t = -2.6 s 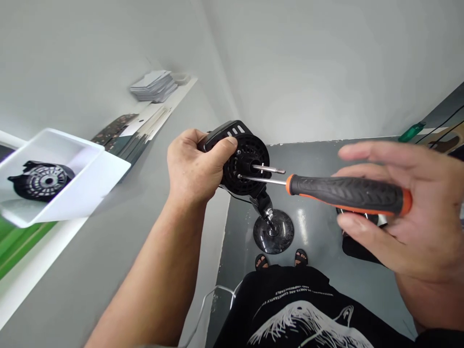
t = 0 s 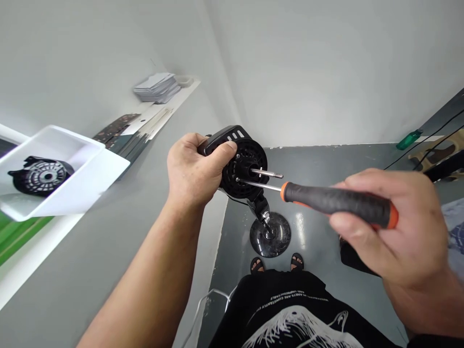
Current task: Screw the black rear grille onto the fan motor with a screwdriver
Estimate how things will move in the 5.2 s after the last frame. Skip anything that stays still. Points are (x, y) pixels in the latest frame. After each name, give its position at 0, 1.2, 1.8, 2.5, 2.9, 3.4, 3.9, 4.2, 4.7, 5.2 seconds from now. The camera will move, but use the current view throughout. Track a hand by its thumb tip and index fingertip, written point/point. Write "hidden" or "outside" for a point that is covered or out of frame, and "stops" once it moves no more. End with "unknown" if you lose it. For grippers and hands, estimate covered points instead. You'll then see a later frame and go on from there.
orange and black screwdriver: (320, 198) (318, 195) (315, 189) (313, 188) (314, 188) (314, 192) (313, 190) (312, 188) (317, 193) (314, 193)
right hand: (327, 216)/(337, 194) (326, 212)/(339, 183) (339, 200)/(350, 186) (337, 195)/(346, 180) (330, 199)/(343, 178) (324, 206)/(338, 180) (323, 203)/(339, 166) (326, 195)/(343, 184) (329, 200)/(349, 192) (327, 207)/(328, 195)

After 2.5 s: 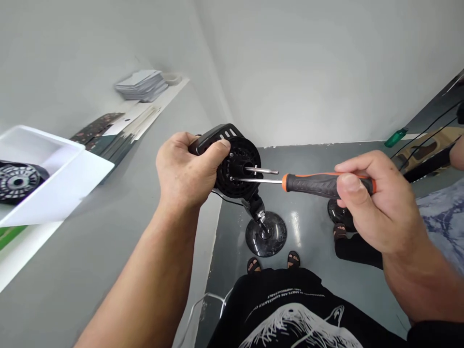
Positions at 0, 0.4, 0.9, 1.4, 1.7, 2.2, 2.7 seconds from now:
right hand: (330, 190)/(338, 175) (323, 193)/(336, 173) (318, 201)/(331, 175) (317, 198)/(332, 162) (320, 190)/(336, 179) (323, 194)/(341, 186) (321, 201)/(322, 190)

